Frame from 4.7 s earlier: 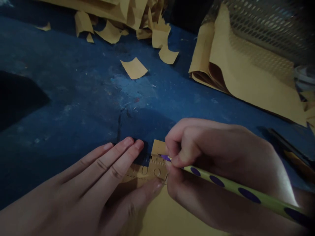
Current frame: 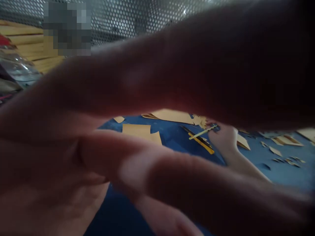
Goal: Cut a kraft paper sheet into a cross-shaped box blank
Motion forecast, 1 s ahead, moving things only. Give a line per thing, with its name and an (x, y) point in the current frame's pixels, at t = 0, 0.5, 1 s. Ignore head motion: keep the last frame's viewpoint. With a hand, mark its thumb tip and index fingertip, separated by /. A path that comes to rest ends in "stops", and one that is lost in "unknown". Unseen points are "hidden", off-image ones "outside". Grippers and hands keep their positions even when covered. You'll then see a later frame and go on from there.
yellow-green pencil with purple spots: hidden (205, 127) (199, 134)

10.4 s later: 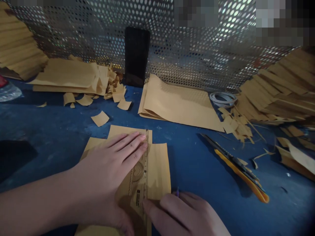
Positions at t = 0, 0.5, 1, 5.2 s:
yellow-green pencil with purple spots: hidden hidden (179, 194) outside
left hand: outside/(147, 144) outside/(148, 144) outside/(148, 144) (142, 234)/(148, 140)

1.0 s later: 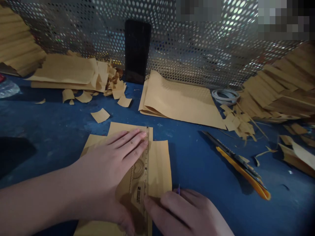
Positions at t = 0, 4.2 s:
yellow-green pencil with purple spots: (179, 190) outside
left hand: (138, 235)/(148, 141) (142, 229)/(148, 137)
right hand: (138, 220)/(138, 193) (175, 234)/outside

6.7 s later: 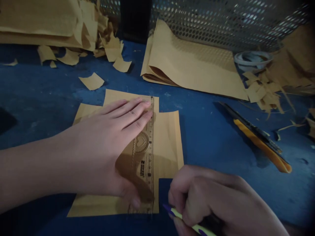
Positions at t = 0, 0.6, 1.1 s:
yellow-green pencil with purple spots: (194, 226) (197, 225) (209, 228)
left hand: (144, 198)/(155, 107) (145, 186)/(151, 112) (146, 192)/(148, 118)
right hand: (160, 212)/(168, 213) (142, 231)/(166, 215) (178, 202)/(197, 228)

